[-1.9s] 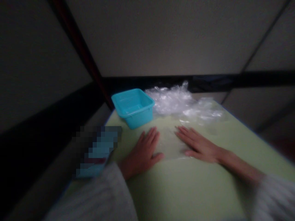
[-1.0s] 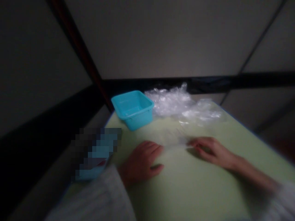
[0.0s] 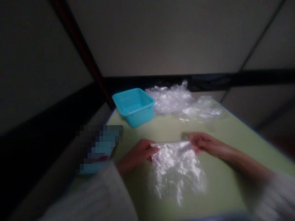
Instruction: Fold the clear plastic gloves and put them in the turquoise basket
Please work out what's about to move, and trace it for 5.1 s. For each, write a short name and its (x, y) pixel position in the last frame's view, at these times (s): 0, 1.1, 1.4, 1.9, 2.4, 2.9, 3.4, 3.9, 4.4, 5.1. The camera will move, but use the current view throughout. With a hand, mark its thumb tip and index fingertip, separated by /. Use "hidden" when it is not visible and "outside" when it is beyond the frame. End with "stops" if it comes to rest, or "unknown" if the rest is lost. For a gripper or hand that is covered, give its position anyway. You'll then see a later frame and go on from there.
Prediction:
clear plastic glove: (177, 167) (175, 168) (176, 169) (169, 169) (170, 171) (172, 151) (167, 150) (167, 150) (170, 153) (170, 154)
left hand: (160, 150)/(157, 155) (157, 147)/(154, 153) (159, 148)/(158, 145) (146, 131)/(140, 123) (149, 135)/(148, 134) (173, 173)/(182, 163) (185, 210)/(193, 176) (185, 213)/(193, 176) (161, 162)/(164, 140) (161, 157)/(164, 139)
right hand: (192, 145)/(190, 143) (186, 146)/(191, 150) (186, 145)/(193, 150) (189, 155)/(197, 168) (188, 181)/(170, 147) (184, 154)/(175, 137) (194, 166)/(179, 155) (187, 151)/(178, 138) (184, 166)/(176, 135) (183, 156)/(177, 133)

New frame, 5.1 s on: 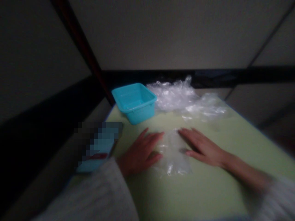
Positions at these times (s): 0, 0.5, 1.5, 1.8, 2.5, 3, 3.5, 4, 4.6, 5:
clear plastic glove: (171, 152) (173, 152) (174, 154) (174, 153) (173, 152) (172, 153) (172, 150) (172, 150) (170, 144) (167, 136)
left hand: (162, 155)/(166, 136) (167, 156)/(170, 134) (163, 151)/(167, 133) (162, 150)/(166, 134) (156, 143)/(161, 135) (155, 143)/(158, 136) (154, 142)/(159, 136) (154, 142)/(158, 138) (148, 138)/(152, 135) (147, 139)/(151, 135)
right hand: (186, 154)/(180, 131) (185, 156)/(180, 129) (184, 155)/(181, 129) (185, 159)/(180, 130) (195, 155)/(188, 154) (200, 164)/(191, 163) (197, 162)/(191, 161) (196, 155)/(186, 154) (190, 148)/(189, 150) (186, 139)/(191, 140)

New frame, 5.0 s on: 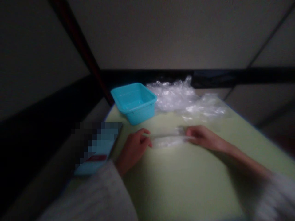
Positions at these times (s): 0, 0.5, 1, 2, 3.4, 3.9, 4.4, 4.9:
clear plastic glove: (168, 138) (167, 137) (167, 137) (167, 143) (167, 144) stops
left hand: (147, 141)/(152, 137) (147, 141)/(151, 135) (149, 138)/(151, 133) (181, 188)/(187, 155) (177, 198)/(184, 154) (175, 191)/(179, 150) (176, 192)/(179, 153) (175, 191)/(179, 155)
right hand: (187, 140)/(192, 142) (187, 136)/(186, 131) (183, 138)/(179, 126) (196, 158)/(187, 158) (192, 159)/(190, 159) (191, 160)/(184, 161) (189, 168)/(183, 167) (187, 170)/(176, 169)

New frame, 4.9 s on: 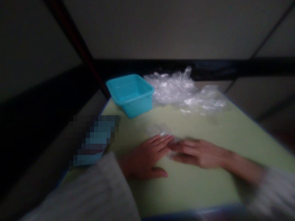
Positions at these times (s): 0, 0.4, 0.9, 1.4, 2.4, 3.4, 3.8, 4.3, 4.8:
clear plastic glove: (163, 138) (163, 138) (164, 138) (164, 139) (166, 139) (166, 141) (166, 141) (170, 140) (171, 138)
left hand: (171, 181)/(176, 147) (171, 180)/(177, 146) (169, 180)/(179, 153) (169, 182)/(179, 150) (148, 137)/(153, 122) (165, 157)/(159, 134) (165, 155)/(161, 133) (164, 157)/(167, 147) (163, 147)/(166, 148)
right hand: (183, 161)/(172, 160) (182, 164)/(172, 163) (193, 150)/(179, 148) (190, 151)/(176, 149) (194, 144)/(186, 147) (187, 155)/(182, 155) (186, 155)/(179, 153) (188, 153)/(184, 154) (186, 156)/(180, 148)

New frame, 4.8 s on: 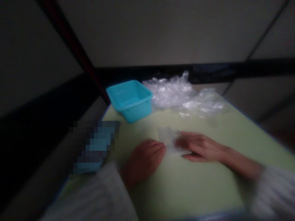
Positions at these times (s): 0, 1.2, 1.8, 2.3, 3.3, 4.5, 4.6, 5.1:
left hand: (163, 151)/(166, 152) (161, 142)/(155, 126) (160, 140)/(156, 126) (158, 138)/(157, 128) (168, 152)/(168, 135) (168, 155)/(176, 139) (167, 155)/(175, 138) (159, 147)/(162, 130)
right hand: (186, 160)/(180, 152) (181, 128)/(180, 124) (168, 155)/(164, 133) (168, 154)/(166, 131) (167, 158)/(166, 133) (173, 155)/(168, 131) (174, 155)/(169, 131) (179, 145)/(176, 145)

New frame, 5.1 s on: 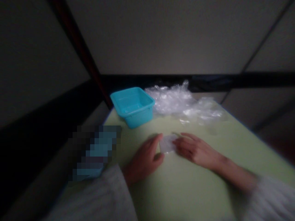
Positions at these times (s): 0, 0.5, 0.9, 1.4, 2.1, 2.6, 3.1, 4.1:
clear plastic glove: (169, 144) (171, 149) (173, 150) (173, 151) (175, 173) (178, 170) (177, 162) (172, 156)
left hand: (160, 154)/(163, 137) (164, 151)/(163, 155) (168, 152)/(167, 158) (163, 145)/(163, 152) (174, 163)/(168, 167) (168, 152)/(164, 161) (169, 154)/(168, 161) (166, 150)/(165, 156)
right hand: (179, 152)/(176, 153) (181, 147)/(180, 151) (174, 150)/(177, 140) (174, 150)/(178, 139) (176, 171)/(167, 145) (175, 164)/(170, 138) (176, 156)/(174, 134) (175, 160)/(167, 148)

